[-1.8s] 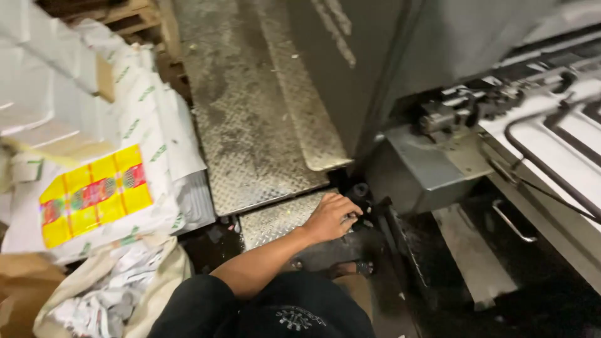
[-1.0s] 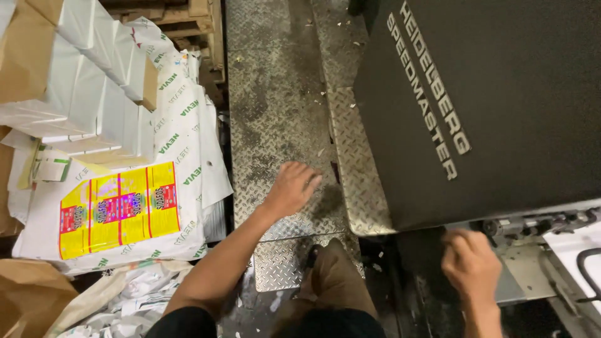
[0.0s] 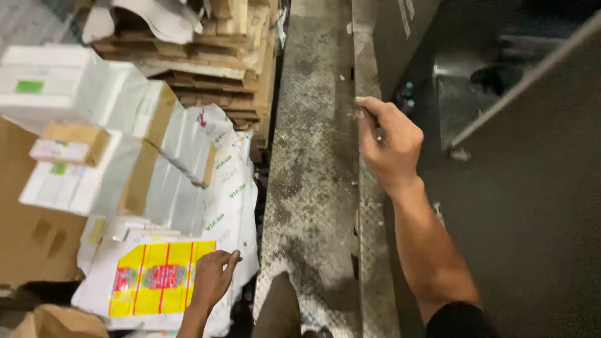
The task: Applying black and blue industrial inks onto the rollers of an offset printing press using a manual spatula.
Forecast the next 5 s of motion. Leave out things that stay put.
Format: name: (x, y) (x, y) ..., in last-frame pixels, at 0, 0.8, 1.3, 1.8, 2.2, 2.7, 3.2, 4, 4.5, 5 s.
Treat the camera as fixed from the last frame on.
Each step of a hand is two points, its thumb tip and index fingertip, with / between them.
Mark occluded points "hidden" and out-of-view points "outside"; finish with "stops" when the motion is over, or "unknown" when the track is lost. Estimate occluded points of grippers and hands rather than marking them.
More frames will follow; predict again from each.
left hand: (236, 261)/(234, 264) (291, 129)/(294, 132) (357, 58)/(361, 62) (424, 11)/(430, 18) outside unknown
right hand: (364, 119)/(364, 109) outside outside outside outside (536, 256)/(516, 240) outside unknown

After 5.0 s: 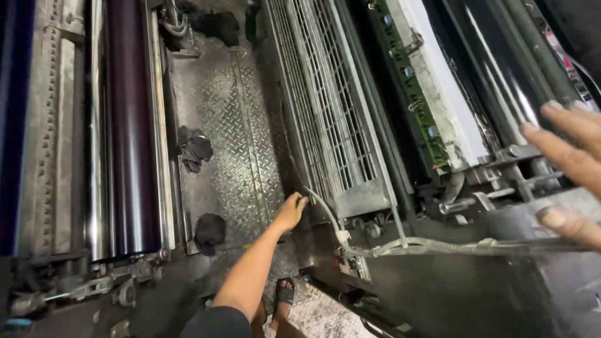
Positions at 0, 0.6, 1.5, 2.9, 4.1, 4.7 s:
metal grille safety guard: (329, 99) (326, 116) (317, 117) hidden hidden hidden
left hand: (305, 198)/(301, 198) (315, 197)/(310, 198) (298, 210)/(292, 199) (245, 37)/(242, 34) outside outside
right hand: (519, 204)/(529, 130) (436, 216)/(443, 144) (439, 221)/(450, 147) (490, 17)/outside unknown

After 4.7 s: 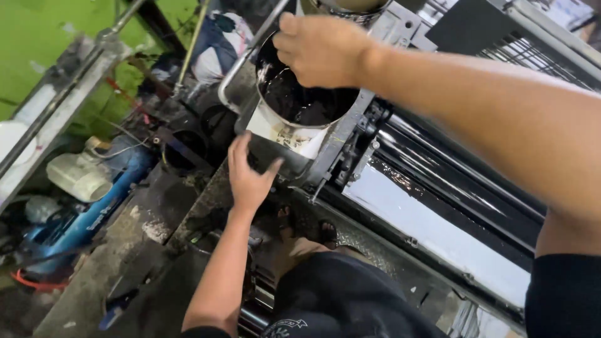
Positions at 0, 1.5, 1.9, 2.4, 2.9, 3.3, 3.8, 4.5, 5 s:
metal ink spatula: hidden (398, 66) (367, 83) (372, 81) (405, 126) (547, 267) outside outside (523, 233)
left hand: (278, 163)/(252, 140) (290, 154)/(254, 121) (294, 159)/(263, 126) (303, 173)/(282, 143) (318, 180)/(303, 154) (371, 183)/(353, 162) (441, 211)/(430, 188) (401, 207)/(386, 187) (335, 190)/(314, 174)
right hand: (318, 69)/(311, 66) (434, 85)/(436, 91) (400, 110)/(378, 143) (390, 119)/(404, 108) (427, 172)/(392, 171) (554, 306)/(538, 294) outside outside (540, 248)/(538, 238)

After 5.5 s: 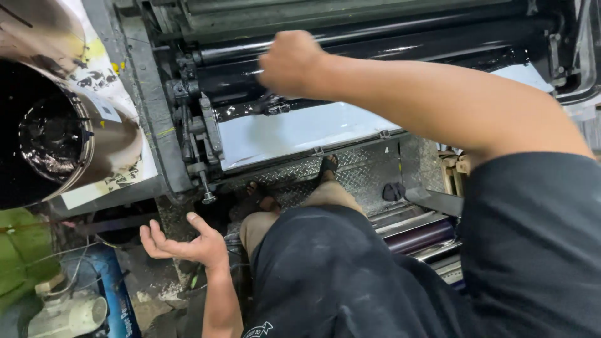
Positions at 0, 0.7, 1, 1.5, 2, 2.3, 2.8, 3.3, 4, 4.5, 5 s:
metal ink spatula: (274, 98) (355, 84) (416, 70) (496, 52) (476, 44) (463, 39) (465, 27) (382, 66) (218, 99) (298, 77) (370, 63)
left hand: (188, 213)/(152, 222) (200, 187)/(164, 193) (229, 157)/(198, 151) (245, 126)/(214, 120) (225, 132)/(196, 128) (235, 127)/(206, 125) (251, 126)/(224, 128) (242, 164)/(219, 165) (186, 220)/(160, 228) (180, 225)/(156, 236) (214, 192)/(189, 203)
right hand: (283, 80)/(291, 82) (361, 62)/(359, 59) (433, 58)/(430, 57) (522, 33)/(522, 32) unknown

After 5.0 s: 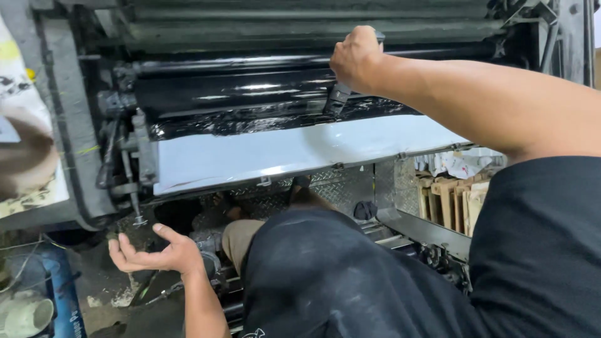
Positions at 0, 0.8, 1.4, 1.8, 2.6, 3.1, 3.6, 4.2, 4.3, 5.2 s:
metal ink spatula: (339, 97) (414, 55) (109, 54) outside hidden hidden outside outside outside outside
open can of black ink: (21, 150) (21, 150) outside outside (5, 119) outside outside outside outside outside
left hand: (154, 223)/(123, 234) (126, 221)/(84, 241) outside (3, 204)/outside (10, 212)/outside (2, 209)/outside outside (3, 202)/outside (1, 204)/outside (58, 250)/outside
right hand: (352, 68)/(356, 69) (430, 56)/(441, 52) (194, 49)/(157, 36) outside outside (2, 135)/(38, 135) outside/(37, 164) (35, 139)/(63, 125) (13, 130)/(1, 105) (34, 128)/(29, 103)

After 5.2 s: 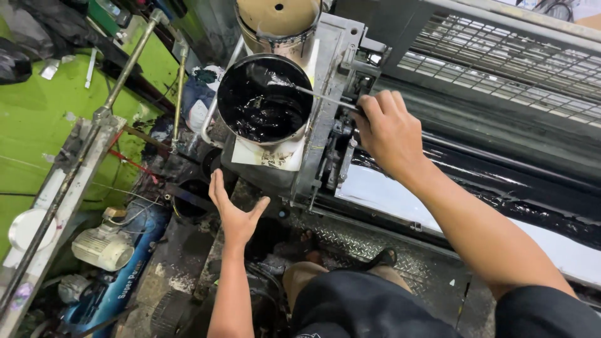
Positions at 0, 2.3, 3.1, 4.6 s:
metal ink spatula: (317, 95) (496, 154) (272, 63) (324, 72)
left hand: (268, 196)/(217, 169) (239, 204)/(213, 192) (277, 144)/(222, 98) (269, 164)/(208, 123)
right hand: (350, 117)/(361, 104) (542, 147)/(556, 145) (307, 49)/(308, 41) (357, 69)/(367, 89)

